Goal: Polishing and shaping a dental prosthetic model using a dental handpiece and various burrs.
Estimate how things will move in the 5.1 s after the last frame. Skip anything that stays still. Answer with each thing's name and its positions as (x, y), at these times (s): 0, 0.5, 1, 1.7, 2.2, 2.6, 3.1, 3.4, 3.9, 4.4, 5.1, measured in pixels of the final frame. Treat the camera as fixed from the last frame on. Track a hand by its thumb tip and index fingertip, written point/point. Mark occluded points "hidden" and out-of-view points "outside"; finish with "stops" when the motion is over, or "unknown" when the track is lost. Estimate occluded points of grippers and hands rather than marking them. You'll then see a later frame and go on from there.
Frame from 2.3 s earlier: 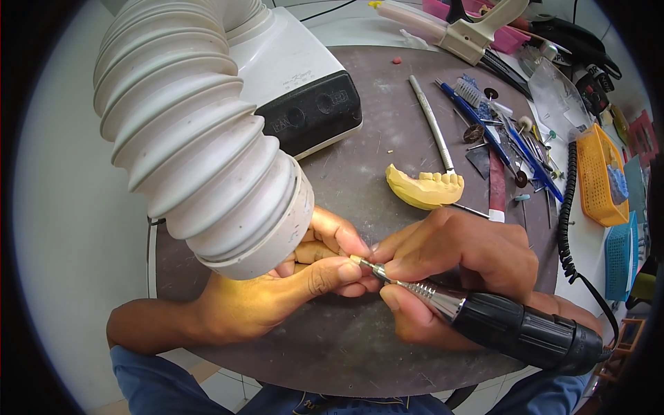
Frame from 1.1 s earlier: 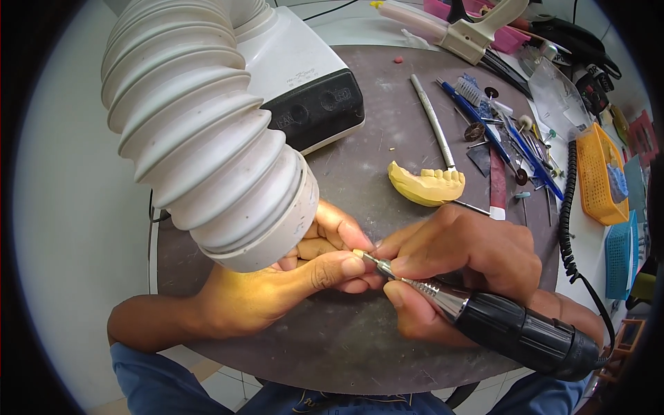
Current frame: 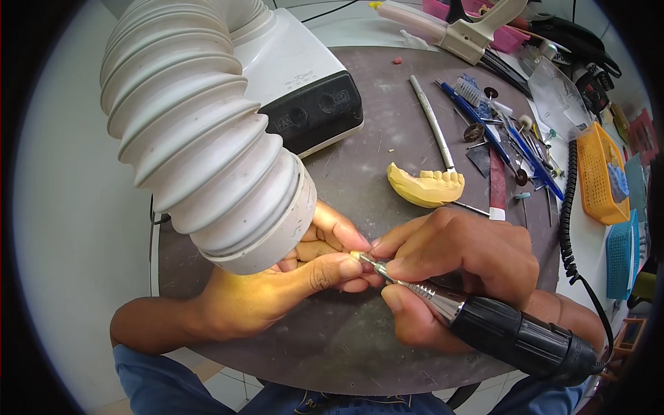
black and silver dental handpiece: (488, 325) (482, 327) (493, 329) (491, 320) (495, 313) (495, 313) (495, 312) (496, 313) (498, 316) (489, 320) (494, 315)
left hand: (351, 262)/(350, 237) (350, 262)/(352, 236) (350, 255)/(358, 232) (352, 270)/(354, 241) (355, 276)/(357, 248) (357, 277)/(361, 249) (360, 277)/(364, 251) (361, 276)/(366, 253) (359, 275)/(365, 252) (357, 275)/(359, 248) (358, 280)/(357, 254)

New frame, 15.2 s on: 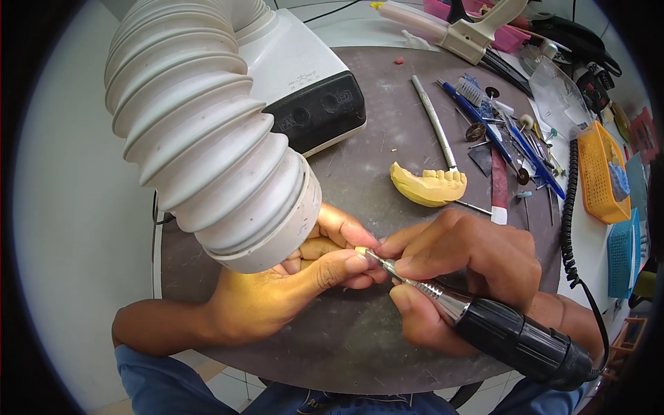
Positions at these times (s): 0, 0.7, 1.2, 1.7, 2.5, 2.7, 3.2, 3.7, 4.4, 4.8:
right hand: (401, 288)/(414, 264) (403, 290)/(419, 266) (406, 291)/(421, 267) (397, 286)/(411, 266) (404, 293)/(421, 277) (402, 291)/(418, 274) (396, 294)/(410, 270) (395, 291)/(411, 267) stops

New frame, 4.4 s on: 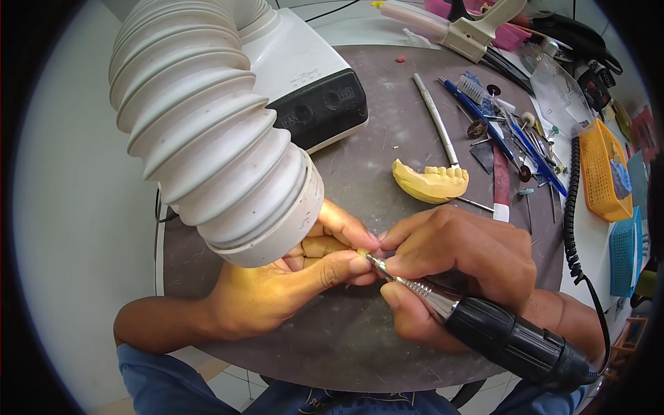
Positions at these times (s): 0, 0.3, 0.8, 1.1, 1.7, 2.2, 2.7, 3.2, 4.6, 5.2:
black and silver dental handpiece: (480, 326) (482, 327) (486, 327) (487, 320) (478, 333) (476, 333) (606, 262) (576, 227) (543, 195) (543, 195)
small dental prosthetic tooth: (364, 252) (364, 253) (367, 255) (366, 255) (365, 253) (365, 251) (374, 253) (360, 257) (364, 268) (392, 261)
thin metal burr: (476, 204) (476, 204) (476, 204) (476, 204) (476, 204) (476, 204) (476, 204) (476, 204) (469, 201) (410, 286)
left hand: (354, 263)/(356, 236) (356, 265)/(358, 238) (359, 267)/(365, 243) (361, 268)/(367, 243) (356, 265)/(357, 236) (354, 265)/(358, 236) (359, 250)/(366, 235) (357, 255)/(352, 240) (353, 254)/(360, 246) (375, 258)/(382, 238)
right hand: (391, 289)/(406, 264) (395, 286)/(407, 263) (393, 287)/(406, 264) (396, 286)/(405, 263) (394, 290)/(406, 267) (390, 290)/(406, 266) (532, 197)/(519, 205) (555, 250)/(565, 214) (490, 204)/(495, 198) (454, 276)/(452, 273)

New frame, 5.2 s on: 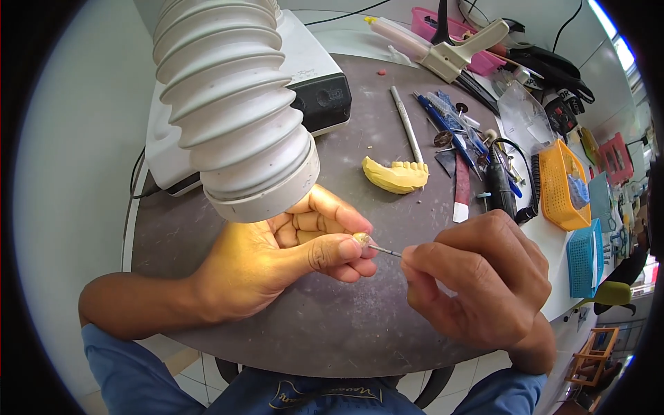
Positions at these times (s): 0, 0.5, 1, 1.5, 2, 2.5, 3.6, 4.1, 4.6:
black and silver dental handpiece: (499, 189) (499, 189) (499, 189) (502, 213) (584, 203) (508, 265) (480, 286) (477, 298) (471, 300)
small dental prosthetic tooth: (363, 242) (364, 249) (355, 236) (347, 233) (356, 223) (356, 224) (365, 243) (367, 246) (358, 245)
thin metal burr: (387, 251) (386, 254) (400, 229) (406, 203) stops
left hand: (349, 238)/(355, 221) (353, 250)/(357, 233) (344, 240)/(347, 225) (335, 220)/(352, 215) (341, 217)/(363, 204) (345, 226)/(355, 203) (343, 255)/(353, 230) (344, 255)/(350, 231) (342, 250)/(345, 227)
right hand: (420, 259)/(421, 248) (415, 259)/(416, 249) (421, 238)/(427, 226) (487, 239)/(521, 253) (589, 206)/(559, 223) (446, 264)/(464, 216) (393, 283)/(418, 250) (383, 289)/(410, 253) (379, 285)/(408, 257)

